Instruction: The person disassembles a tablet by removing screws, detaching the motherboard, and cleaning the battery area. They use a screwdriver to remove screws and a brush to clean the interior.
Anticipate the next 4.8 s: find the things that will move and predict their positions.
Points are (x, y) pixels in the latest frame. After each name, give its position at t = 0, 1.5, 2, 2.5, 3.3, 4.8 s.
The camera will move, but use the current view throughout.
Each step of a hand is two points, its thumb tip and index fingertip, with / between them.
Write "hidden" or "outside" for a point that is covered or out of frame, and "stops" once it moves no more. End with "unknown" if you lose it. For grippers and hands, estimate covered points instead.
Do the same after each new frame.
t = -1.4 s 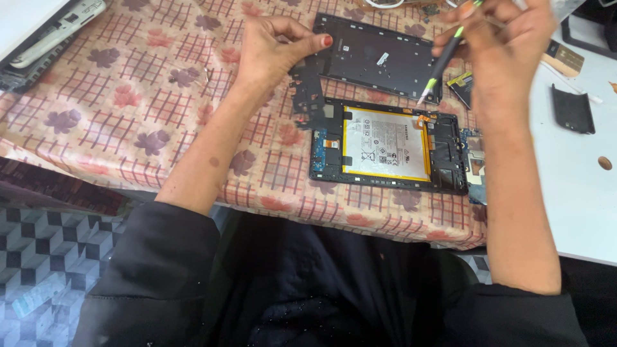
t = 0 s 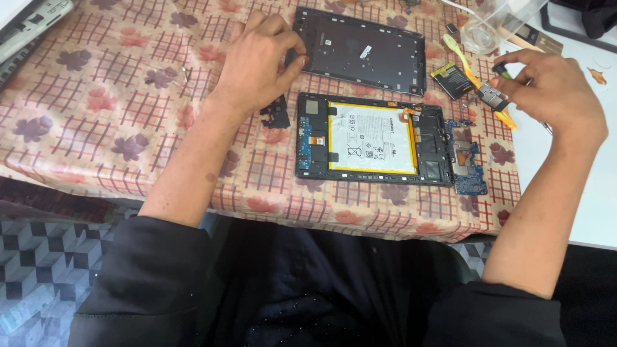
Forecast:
black plastic speaker cover: (277, 108) (285, 77) stops
green and black screwdriver: (516, 87) (481, 78) (481, 76) (480, 75) (478, 76) (500, 63)
left hand: (300, 64)/(297, 55) (292, 136)/(303, 134) (293, 139)/(299, 139) (313, 134)/(308, 124) (335, 127)/(314, 111) (290, 110)/(306, 111)
right hand: (493, 87)/(502, 66) (482, 95)/(473, 64) (481, 94)/(471, 63) (481, 93)/(470, 63) (483, 92)/(470, 62) (484, 58)/(494, 56)

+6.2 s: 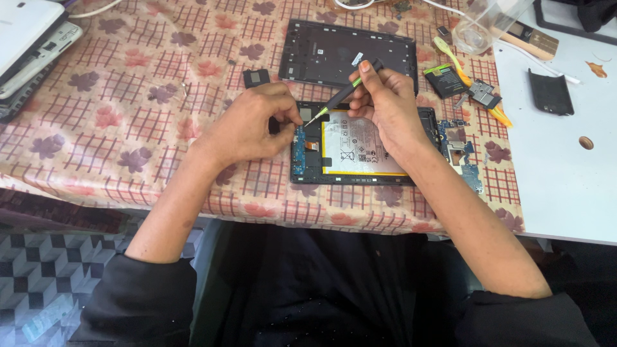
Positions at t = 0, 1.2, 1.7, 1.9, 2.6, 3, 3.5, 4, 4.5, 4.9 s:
green and black screwdriver: (341, 94) hidden (461, 78) (503, 80) (460, 114) stops
small blue circuit board strip: (299, 149) hidden hidden hidden hidden hidden (236, 109) stops
blue tablet motherboard: (460, 152) (460, 152) (460, 152) (460, 152) (460, 152) (460, 152) (457, 160) (460, 164) (369, 140) (363, 144)
yellow toothbrush: (467, 80) (467, 80) (467, 80) (467, 80) (462, 79) (456, 77) (496, 42) (535, 50) (517, 66) (441, 123)
left hand: (292, 130)/(294, 123) (246, 76)/(248, 65) (252, 89)/(258, 86) (261, 94)/(256, 74) (257, 94)/(254, 73) (272, 84)/(276, 74) (440, 198)/(440, 154) (457, 201)/(469, 105) (355, 178)/(381, 76) (349, 185)/(367, 80)
right hand: (364, 63)/(353, 84) (451, 23)/(427, 63) (444, 78)/(473, 85) (482, 91)/(506, 82) (484, 72)/(487, 69) (475, 83)/(476, 78) (514, 55)/(507, 52) (536, 17)/(523, 27) (476, 49)/(476, 44) (444, 116)/(438, 104)

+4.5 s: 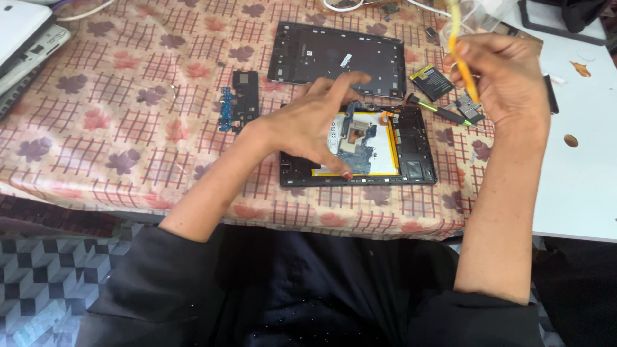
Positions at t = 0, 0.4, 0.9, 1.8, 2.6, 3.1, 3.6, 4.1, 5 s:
yellow toothbrush: (458, 53) (418, 112) (389, 121) (378, 139) (383, 139) (385, 139) (380, 139) (378, 137) (363, 136)
left hand: (343, 177)/(367, 76) (338, 184)/(353, 81) (329, 185)/(349, 79) (339, 177)/(341, 75) (341, 174)/(338, 74) (333, 185)/(344, 80) (338, 182)/(339, 78) (338, 183)/(341, 78) (333, 181)/(340, 78)
right hand: (458, 50)/(457, 44) (430, 115)/(423, 103) (406, 128)/(398, 118) (408, 145)/(401, 133) (411, 147)/(405, 136) (414, 146)/(408, 136) (408, 145)/(402, 134) (406, 145)/(399, 134) (386, 148)/(380, 135)

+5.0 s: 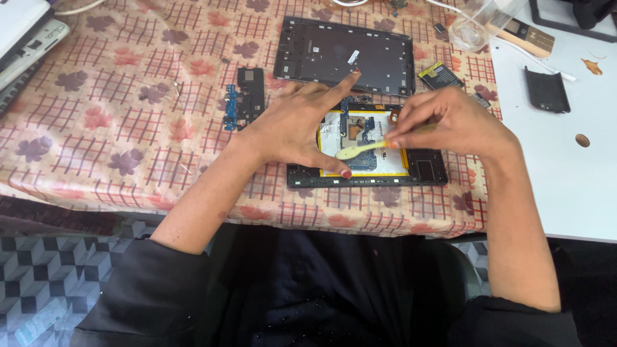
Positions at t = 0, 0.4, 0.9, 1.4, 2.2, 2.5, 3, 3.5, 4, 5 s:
yellow toothbrush: (391, 142) (395, 137) (417, 146) (411, 146) (424, 137) (415, 136) (414, 137) (411, 136) (415, 133) (404, 138)
left hand: (343, 181)/(351, 74) (350, 165)/(350, 68) (351, 166)/(352, 70) (346, 161)/(351, 79) (343, 163)/(353, 82) (341, 167)/(352, 83) (341, 167)/(353, 84) stops
right hand: (397, 148)/(391, 134) (404, 145)/(397, 133) (420, 149)/(414, 139) (423, 149)/(417, 138) (432, 141)/(422, 128) (422, 136)/(416, 124) (422, 133)/(416, 122) (420, 134)/(414, 122) (424, 134)/(418, 123) (411, 140)/(405, 129)

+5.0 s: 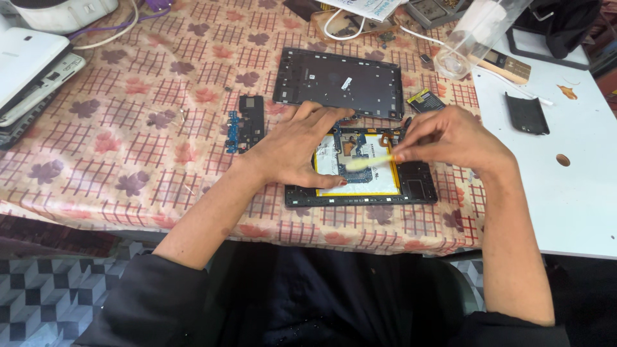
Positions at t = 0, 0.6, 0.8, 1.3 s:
yellow toothbrush: (394, 156) (387, 161) (390, 163) (390, 127)
left hand: (338, 188)/(346, 111) (336, 187)/(345, 109) (332, 188)/(346, 108) (326, 197)/(346, 104)
right hand: (401, 158)/(395, 148) (396, 161)/(389, 151) (398, 159)/(392, 149) (392, 137)/(389, 127)

